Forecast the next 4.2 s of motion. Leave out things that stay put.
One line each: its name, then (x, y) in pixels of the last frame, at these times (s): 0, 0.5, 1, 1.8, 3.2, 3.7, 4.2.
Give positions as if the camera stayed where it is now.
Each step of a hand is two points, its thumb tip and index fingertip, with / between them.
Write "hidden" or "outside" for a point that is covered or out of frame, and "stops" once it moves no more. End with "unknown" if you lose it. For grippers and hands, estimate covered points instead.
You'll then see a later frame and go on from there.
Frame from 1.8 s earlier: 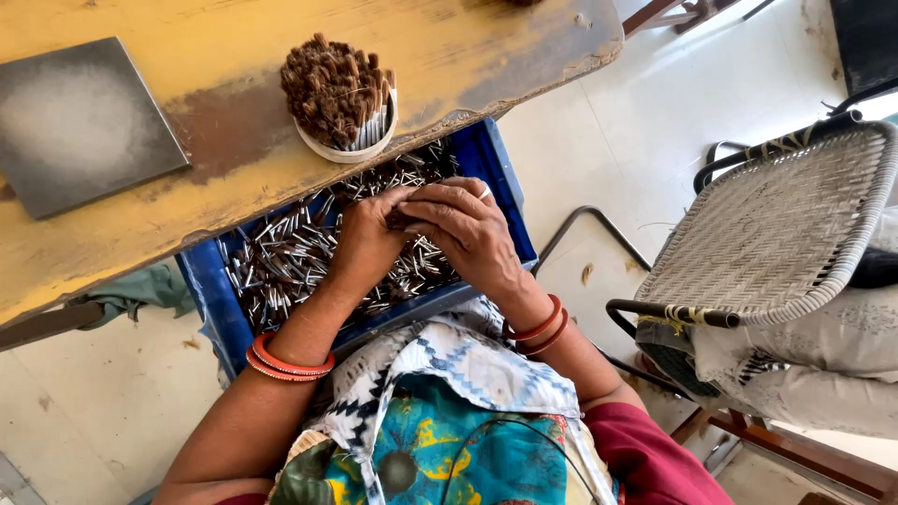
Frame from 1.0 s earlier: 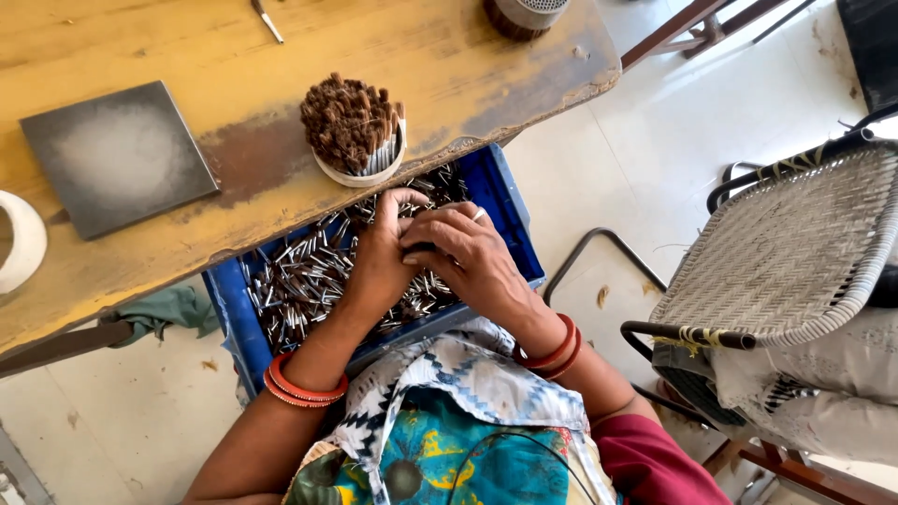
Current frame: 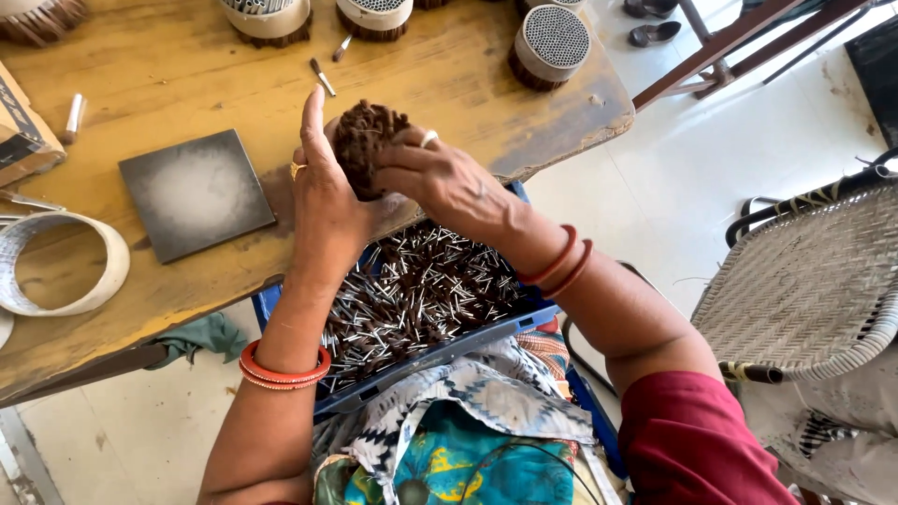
left hand: (410, 189)/(306, 87) (408, 213)/(306, 132) (353, 341)/(301, 329) (457, 303)/(449, 268) (455, 293)/(447, 271) (467, 285)/(454, 251) (438, 263)/(445, 253)
right hand: (397, 187)/(377, 184) (389, 245)/(364, 136) (465, 332)/(474, 331) (442, 290)/(438, 250) (456, 279)/(448, 264) (462, 272)/(463, 247) (451, 294)/(449, 271)

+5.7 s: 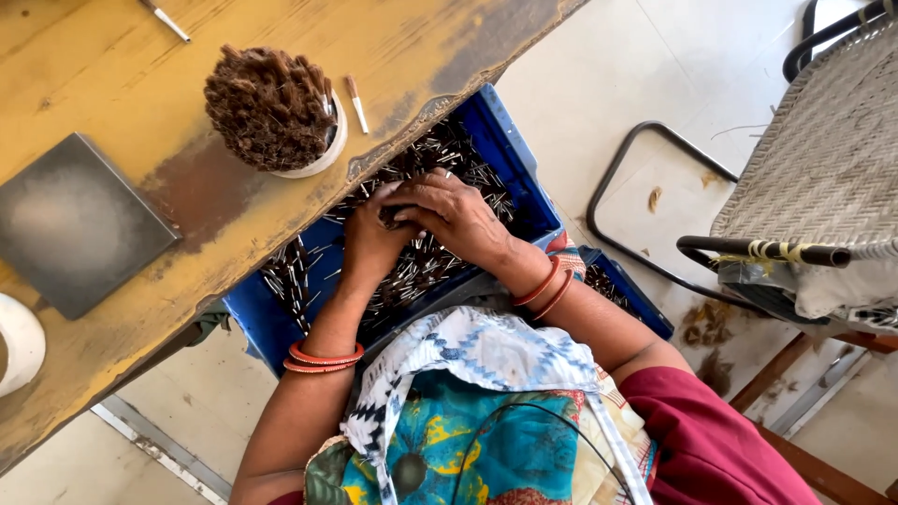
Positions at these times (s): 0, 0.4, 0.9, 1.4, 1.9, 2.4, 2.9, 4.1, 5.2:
bunch of brown-bristled brush tips: (393, 209) (377, 202) (373, 204) (377, 210) (370, 213) (383, 207) stops
left hand: (419, 222)/(411, 185) (394, 195)/(398, 179) (405, 212)/(403, 196) (362, 180)/(371, 169) (398, 208)/(394, 188) (408, 221)/(404, 199) (408, 221)/(405, 206) (396, 217)/(399, 205) (414, 216)/(413, 195)
right hand: (408, 217)/(394, 191) (404, 228)/(400, 208) (408, 214)/(400, 201) (402, 249)/(369, 241) (388, 273)/(374, 225) (397, 237)/(376, 214) (405, 234)/(380, 224) (405, 253)/(382, 238) (420, 196)/(408, 195)

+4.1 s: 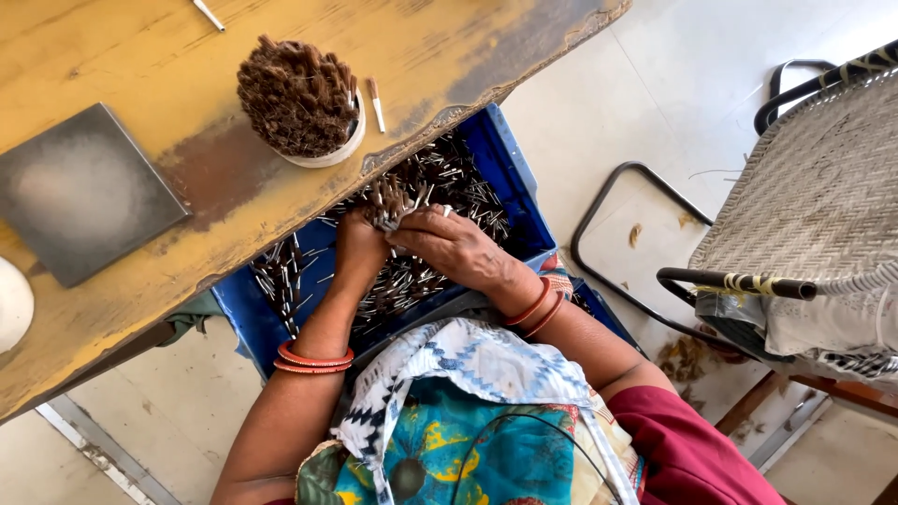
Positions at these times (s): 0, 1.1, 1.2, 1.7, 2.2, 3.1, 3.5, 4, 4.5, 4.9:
bunch of brown-bristled brush tips: (389, 205) (390, 203) (391, 202) (382, 201) (378, 206) (391, 206) (380, 208) (383, 215) (402, 228) (379, 227)
left hand: (401, 218)/(405, 207) (422, 216)/(422, 197) (420, 214)/(419, 196) (415, 207)/(404, 191) (394, 201)/(392, 183) (412, 219)/(403, 196) (391, 189)/(393, 175) (381, 188)/(385, 176) (417, 232)/(421, 210) (386, 203)/(386, 196)
right hand: (412, 250)/(393, 233) (430, 196)/(419, 195) (432, 191)/(423, 186) (419, 208)/(414, 183) (411, 228)/(407, 208) (408, 239)/(392, 220) (409, 225)/(397, 208) (418, 246)/(396, 231) (412, 228)/(404, 207) (419, 234)/(413, 215)

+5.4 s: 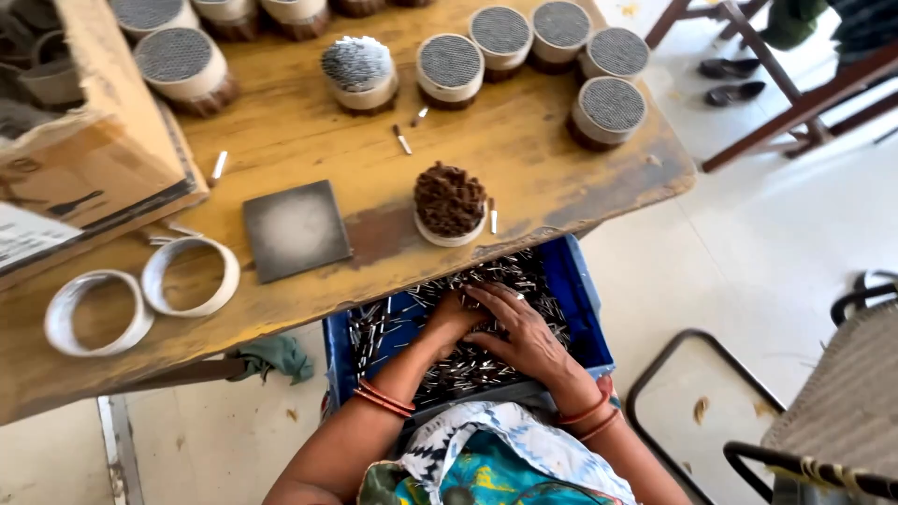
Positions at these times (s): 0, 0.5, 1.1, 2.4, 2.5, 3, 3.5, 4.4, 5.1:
left hand: (488, 315)/(492, 294) (494, 316)/(485, 301) (493, 319)/(496, 306) (496, 315)/(496, 299) (497, 321)/(502, 302) (491, 297)/(489, 288) (476, 314)/(479, 296) (467, 287)/(451, 278) (472, 296)/(459, 287)
right hand: (470, 343)/(467, 287) (484, 324)/(481, 308) (479, 332)/(471, 320) (498, 305)/(493, 291) (498, 306)/(498, 291) (529, 292)/(532, 282) (491, 317)/(499, 286) (472, 322)/(467, 306) (476, 332)/(473, 308)

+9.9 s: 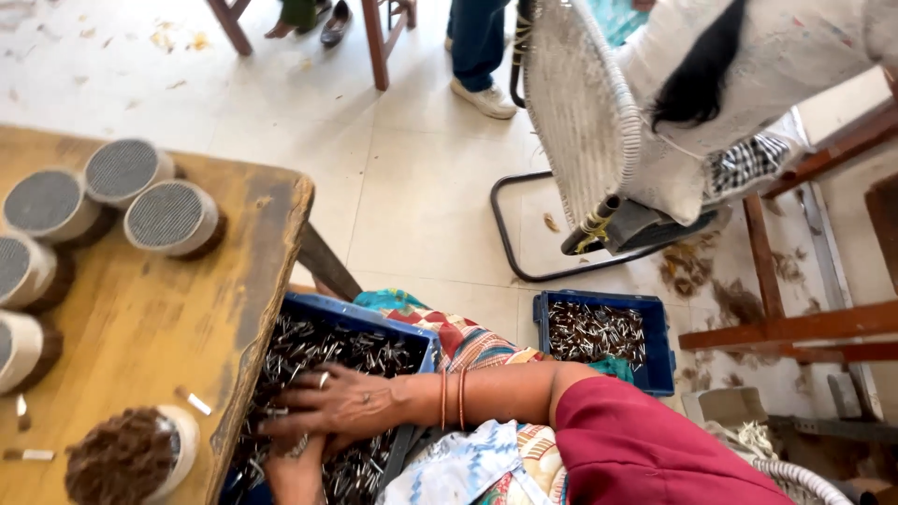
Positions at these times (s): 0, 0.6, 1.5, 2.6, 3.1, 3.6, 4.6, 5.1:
bunch of brown-bristled brush tips: (285, 428) (298, 417) (274, 432) (274, 444) hidden hidden (252, 494) (186, 498)
right hand: (332, 461)/(265, 436) (285, 394)/(279, 390) (291, 416)/(281, 408) (319, 428)/(302, 425) (323, 431)/(315, 415) (349, 467)/(293, 448) (282, 493)/outside (191, 470)/(163, 468)

